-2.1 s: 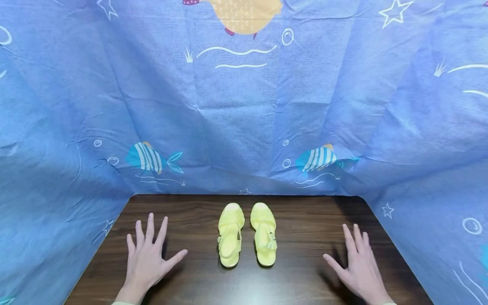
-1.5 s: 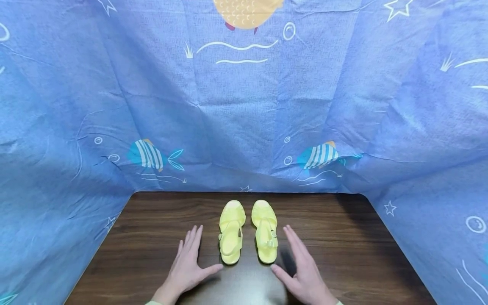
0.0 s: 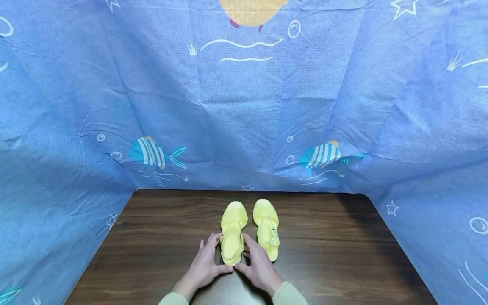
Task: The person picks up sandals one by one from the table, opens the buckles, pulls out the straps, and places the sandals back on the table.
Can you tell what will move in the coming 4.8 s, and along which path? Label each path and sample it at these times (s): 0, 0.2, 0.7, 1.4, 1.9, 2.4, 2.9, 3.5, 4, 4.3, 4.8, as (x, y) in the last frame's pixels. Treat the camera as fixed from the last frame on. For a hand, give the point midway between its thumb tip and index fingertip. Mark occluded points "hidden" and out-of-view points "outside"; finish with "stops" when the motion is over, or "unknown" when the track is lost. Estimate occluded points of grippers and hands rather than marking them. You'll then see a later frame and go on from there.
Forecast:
yellow sandal: (233, 234) (233, 237) (232, 246) (233, 253) stops
left hand: (228, 253) (228, 258) (227, 270) (221, 275) (224, 261) (221, 264) (220, 265) stops
right hand: (238, 251) (238, 255) (237, 266) (242, 272) (239, 255) (219, 259) (222, 263) (221, 265) (225, 264) stops

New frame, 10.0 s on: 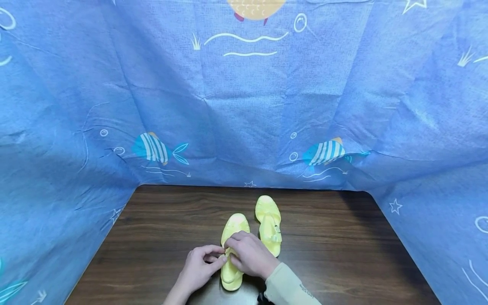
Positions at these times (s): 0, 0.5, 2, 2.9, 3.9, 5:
left hand: (226, 257) (225, 257) (222, 258) (218, 259) (220, 254) (227, 273)
right hand: (227, 254) (226, 254) (226, 255) (237, 244) (231, 255) (235, 272)

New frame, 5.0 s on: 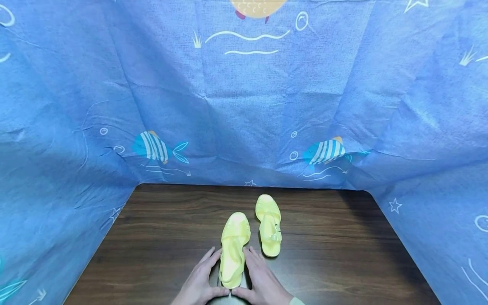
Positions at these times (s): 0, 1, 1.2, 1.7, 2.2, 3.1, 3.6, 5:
yellow sandal: (233, 249) (232, 229) stops
yellow sandal: (269, 225) (269, 225) (269, 225) (269, 225) (269, 225) (269, 225) (269, 225) (268, 249)
left hand: (227, 272) (225, 249) (226, 248) (223, 260) (237, 282) (261, 254) (262, 245) (263, 275)
right hand: (236, 270) (234, 246) (234, 244) (238, 257) (258, 279) (283, 254) (276, 246) (273, 275)

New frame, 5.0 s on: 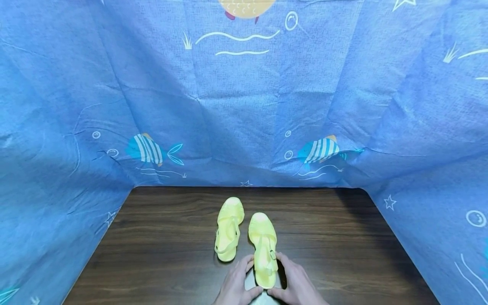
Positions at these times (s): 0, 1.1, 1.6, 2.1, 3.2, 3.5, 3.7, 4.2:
left hand: (260, 275) (276, 259) (272, 263) (269, 266) (274, 265) (273, 266) (272, 266) (276, 263)
right hand: (269, 275) (275, 266) (277, 267) (278, 271) (278, 270) stops

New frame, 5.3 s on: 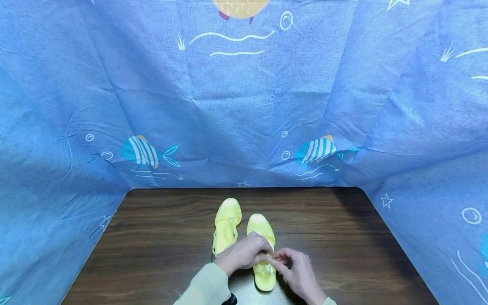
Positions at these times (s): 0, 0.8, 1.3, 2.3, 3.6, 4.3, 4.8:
left hand: (274, 262) (273, 259) (274, 259) (269, 253) (270, 253) (270, 251) (272, 258)

